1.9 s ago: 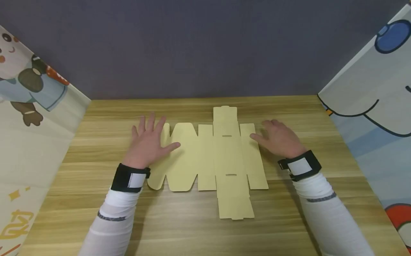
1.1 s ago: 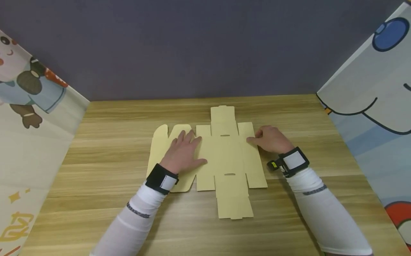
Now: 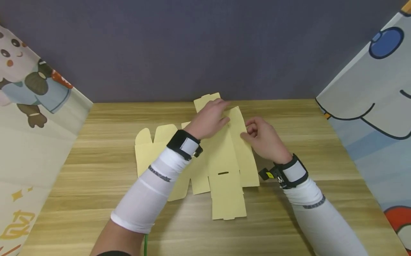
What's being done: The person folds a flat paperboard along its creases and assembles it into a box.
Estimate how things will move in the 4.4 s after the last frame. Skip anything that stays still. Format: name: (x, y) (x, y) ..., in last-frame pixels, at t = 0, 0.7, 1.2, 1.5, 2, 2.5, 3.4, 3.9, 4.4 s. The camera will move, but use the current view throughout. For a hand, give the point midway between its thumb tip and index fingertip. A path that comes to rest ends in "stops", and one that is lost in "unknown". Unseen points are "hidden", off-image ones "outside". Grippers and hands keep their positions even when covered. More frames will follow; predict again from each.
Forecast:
yellow paperboard box: (211, 155) (212, 155) (212, 156) (214, 157) (213, 151) (213, 149) (217, 149) stops
left hand: (233, 111) (233, 120) (234, 132) (232, 125) (204, 113) (195, 121) (201, 131) stops
right hand: (246, 129) (243, 130) (242, 130) (242, 130) (248, 126) (249, 126) (252, 124) (246, 113) (228, 110)

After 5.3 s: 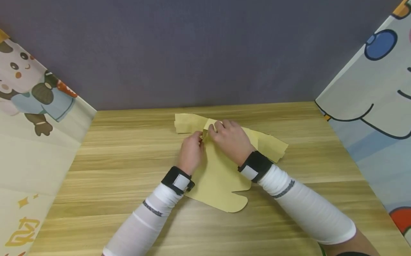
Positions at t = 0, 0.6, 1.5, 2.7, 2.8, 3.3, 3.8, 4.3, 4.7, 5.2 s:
yellow paperboard box: (217, 155) (217, 157) (216, 157) (217, 157) (218, 157) (218, 157) (214, 159) (208, 162) stops
left hand: (204, 138) (200, 142) (188, 141) (204, 147) (204, 147) (205, 141) (206, 138) (197, 138) (196, 138) (196, 134)
right hand: (217, 128) (213, 138) (213, 138) (216, 138) (217, 138) (221, 140) (218, 145) (212, 150) stops

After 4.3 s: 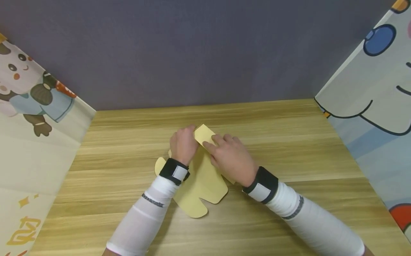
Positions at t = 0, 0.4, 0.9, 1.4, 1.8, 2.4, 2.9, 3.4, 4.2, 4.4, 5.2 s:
yellow paperboard box: (205, 161) (203, 161) (203, 160) (210, 157) (212, 152) (212, 137) (224, 131) (225, 135) stops
left hand: (195, 137) (194, 137) (194, 133) (213, 135) (207, 132) (187, 115) (193, 118) (201, 125) (199, 125) (199, 125) (203, 126)
right hand: (209, 149) (207, 150) (207, 150) (214, 142) (219, 136) (228, 145) (239, 111) (236, 109) (231, 120) (230, 120) (215, 103)

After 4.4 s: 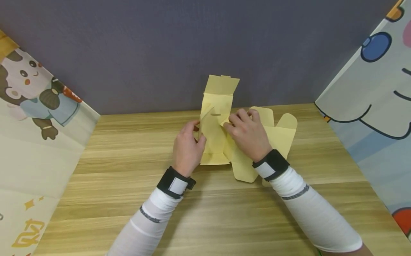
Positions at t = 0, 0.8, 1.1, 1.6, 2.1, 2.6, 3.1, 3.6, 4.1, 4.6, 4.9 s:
yellow paperboard box: (225, 139) (226, 141) (226, 141) (230, 141) (228, 142) (228, 141) (228, 142) (229, 140) (229, 132) (235, 137) (237, 134)
right hand: (232, 123) (217, 107) (218, 113) (214, 125) (211, 126) (240, 86) (237, 100) (232, 108) (236, 99) stops

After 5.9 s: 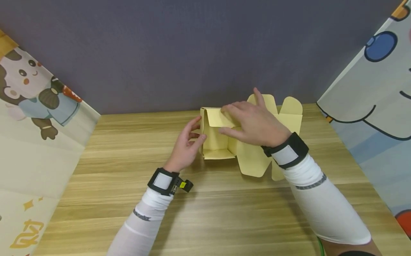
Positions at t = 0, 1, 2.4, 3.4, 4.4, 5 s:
yellow paperboard box: (232, 138) (235, 143) (231, 150) (217, 128) (214, 136) (213, 141)
left hand: (205, 126) (215, 131) (216, 121) (184, 130) (193, 144) (192, 148)
right hand: (223, 121) (230, 118) (226, 121) (233, 158) (238, 145) (236, 152)

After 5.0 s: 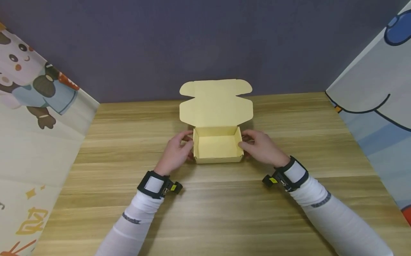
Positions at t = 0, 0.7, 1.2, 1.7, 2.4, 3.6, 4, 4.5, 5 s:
left hand: (194, 136) (194, 139) (189, 128) (188, 111) (188, 111) (192, 112) (195, 117) (197, 126) (191, 132)
right hand: (241, 140) (239, 142) (240, 142) (240, 141) (251, 110) (242, 109) (239, 113) (240, 124) (246, 129)

